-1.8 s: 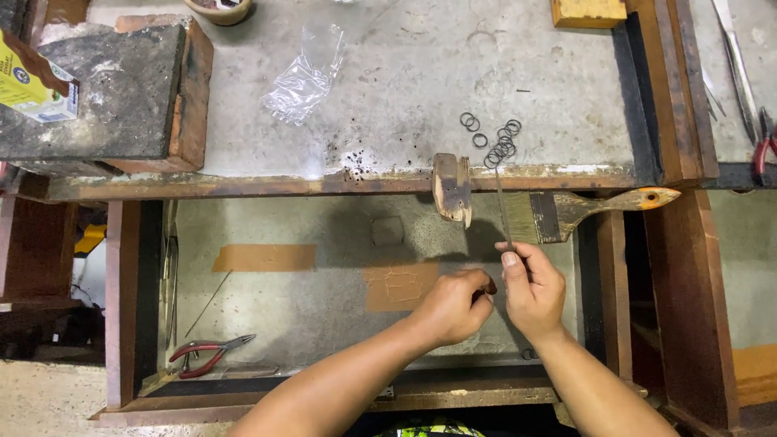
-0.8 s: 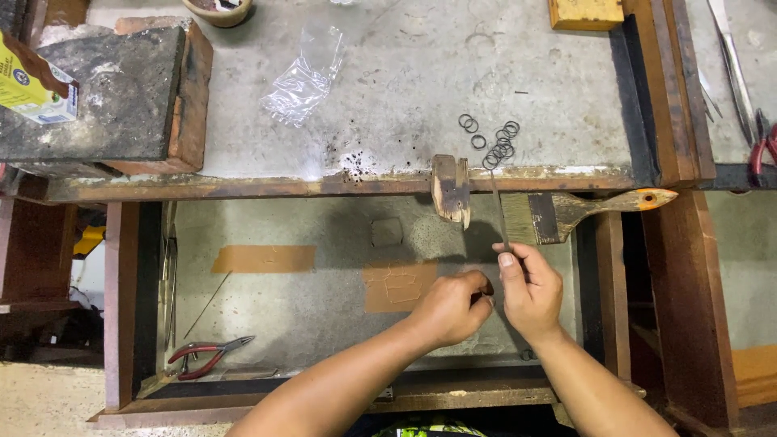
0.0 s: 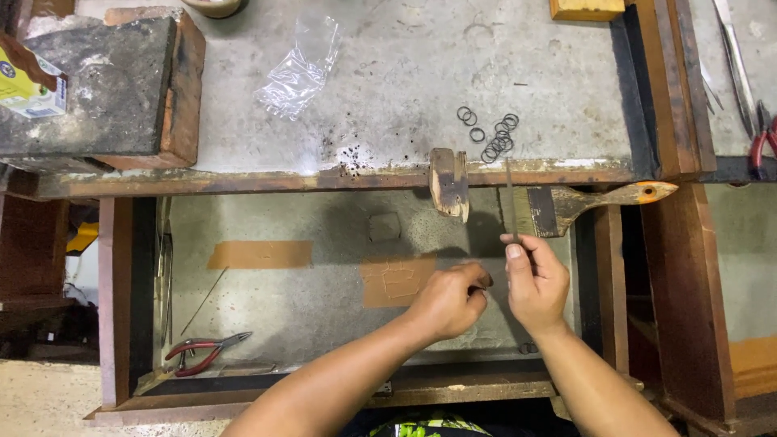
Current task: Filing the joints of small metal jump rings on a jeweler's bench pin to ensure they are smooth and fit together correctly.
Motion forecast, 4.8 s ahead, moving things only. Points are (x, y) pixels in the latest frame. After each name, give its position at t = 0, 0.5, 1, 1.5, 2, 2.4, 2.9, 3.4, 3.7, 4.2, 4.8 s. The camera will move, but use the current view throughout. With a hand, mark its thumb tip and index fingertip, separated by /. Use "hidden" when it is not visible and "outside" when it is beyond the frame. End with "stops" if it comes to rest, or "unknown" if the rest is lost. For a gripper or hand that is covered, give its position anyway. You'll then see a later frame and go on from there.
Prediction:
slim metal hand file: (512, 208) (522, 203) (526, 196) (547, 193) (559, 192) (552, 193) (546, 194) (541, 199) (543, 202) (538, 199) (532, 223)
small dark metal jump ring: (469, 118) (469, 118) (469, 118) (469, 118) (469, 118) (469, 118) (469, 118) hidden hidden hidden (474, 287)
left hand: (483, 293)/(487, 282) (478, 275)/(483, 265) (472, 265)/(476, 254) (482, 276)/(489, 265) (493, 279)/(472, 292) (477, 272)/(488, 277) (508, 281)/(510, 275) (473, 116)/(479, 109) (474, 109)/(475, 115) (467, 114)/(469, 116) (475, 286)/(474, 281)
right hand: (515, 246)/(502, 239) (522, 244)/(509, 237) (525, 241)/(513, 235) (540, 239)/(527, 233) (550, 239)/(538, 232) (544, 239)/(533, 231) (542, 236)/(532, 230) (544, 239)/(536, 233) (545, 239)/(539, 234) (540, 243)/(539, 233) (520, 257)/(516, 248)

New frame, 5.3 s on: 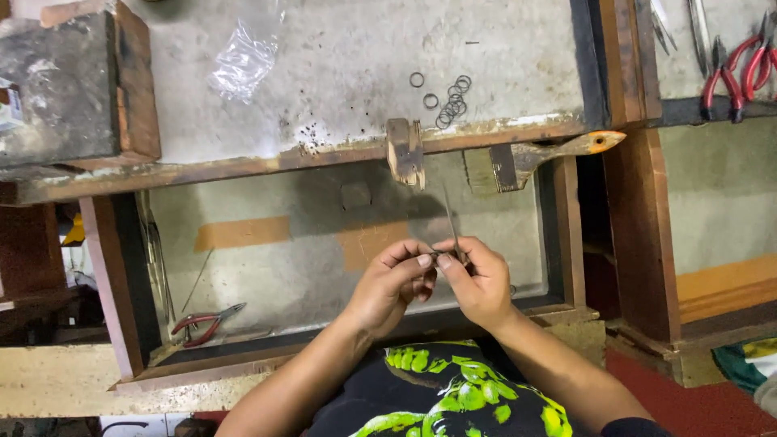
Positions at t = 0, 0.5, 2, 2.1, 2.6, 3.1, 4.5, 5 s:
slim metal hand file: (452, 222) (457, 228) (452, 273) (455, 259) (444, 282) (417, 284) (440, 237) (441, 221)
small dark metal jump ring: (435, 254) (437, 266) (433, 285) (436, 280) hidden hidden (434, 267) (433, 260)
left hand: (427, 260)/(430, 257) (429, 265)/(431, 255) (425, 282)/(426, 277) (432, 284)/(431, 277) (432, 290)/(421, 284) (421, 287)/(427, 287) (421, 269)/(425, 260) (423, 260)/(428, 255)
right hand: (444, 255)/(437, 246) (435, 268)/(445, 267) (434, 288)/(445, 283) (440, 287)/(446, 278) (445, 292)/(445, 280) (428, 293)/(431, 293) (436, 267)/(438, 259) (442, 260)/(443, 261)

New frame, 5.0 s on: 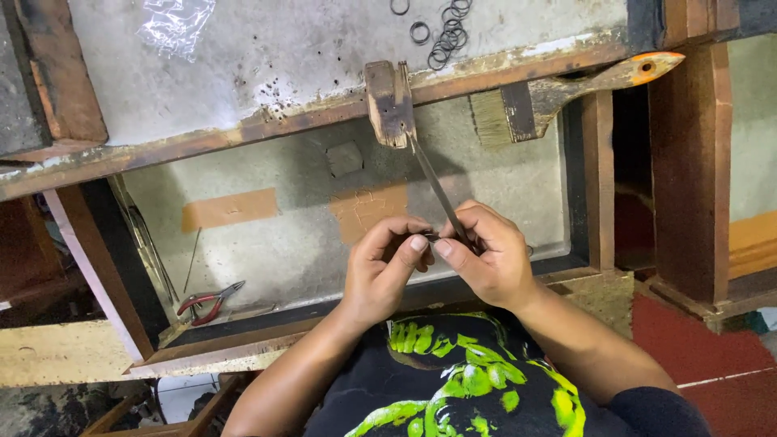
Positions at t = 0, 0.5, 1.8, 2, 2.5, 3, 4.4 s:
slim metal hand file: (438, 191) (457, 158) (450, 179) (450, 177) (449, 179) (443, 170) (424, 102)
small dark metal jump ring: (431, 237) (425, 179) (412, 151) (413, 151) (412, 153) (412, 153) (415, 159)
left hand: (418, 238)/(425, 230) (423, 181)/(434, 179) (417, 153)/(424, 161) (419, 153)/(425, 163) (417, 154)/(425, 163) (419, 158)/(424, 166) (422, 161)/(414, 173)
right hand: (441, 237)/(443, 237) (474, 206)/(458, 188) (471, 218)/(468, 195) (473, 218)/(467, 197) (474, 221)/(469, 198) (467, 210)/(456, 183) (416, 151)/(411, 148)

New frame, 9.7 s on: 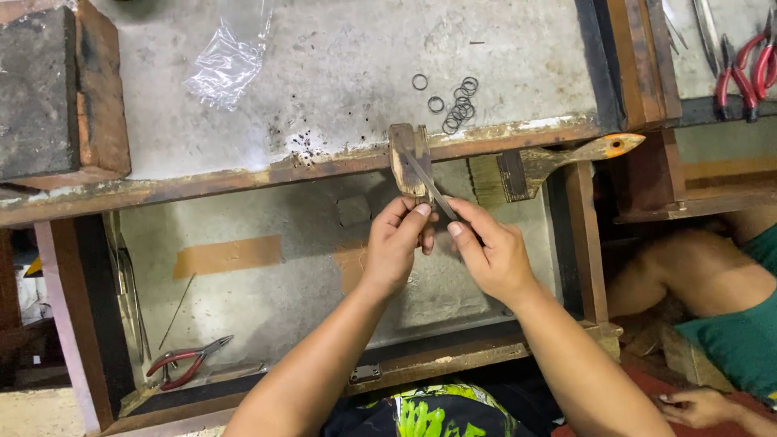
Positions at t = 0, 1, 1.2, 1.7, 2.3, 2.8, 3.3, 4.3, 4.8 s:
slim metal hand file: (429, 185) (453, 219) (437, 199) (451, 213) (449, 213) (453, 218) (454, 216) (452, 211) (431, 193)
right hand: (454, 224)/(446, 201) (481, 251)/(465, 226) (463, 230)/(447, 204) (483, 243)/(465, 220) (476, 240)/(459, 212) (484, 250)/(466, 221) (491, 255)/(471, 228) (482, 242)/(465, 218) (465, 219)/(443, 199)

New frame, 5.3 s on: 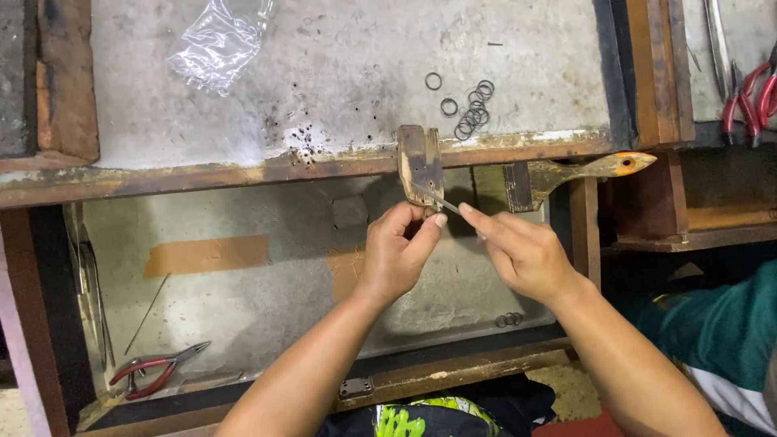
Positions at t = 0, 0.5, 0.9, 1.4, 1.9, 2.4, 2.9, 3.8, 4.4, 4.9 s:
slim metal hand file: (444, 204) (448, 212) (453, 216) (454, 217) (434, 200) (432, 201) (439, 205) stops
right hand: (489, 231)/(464, 213) (484, 238)/(462, 220) (484, 241)/(465, 219) (483, 244)/(465, 221) (471, 227)/(452, 205) stops

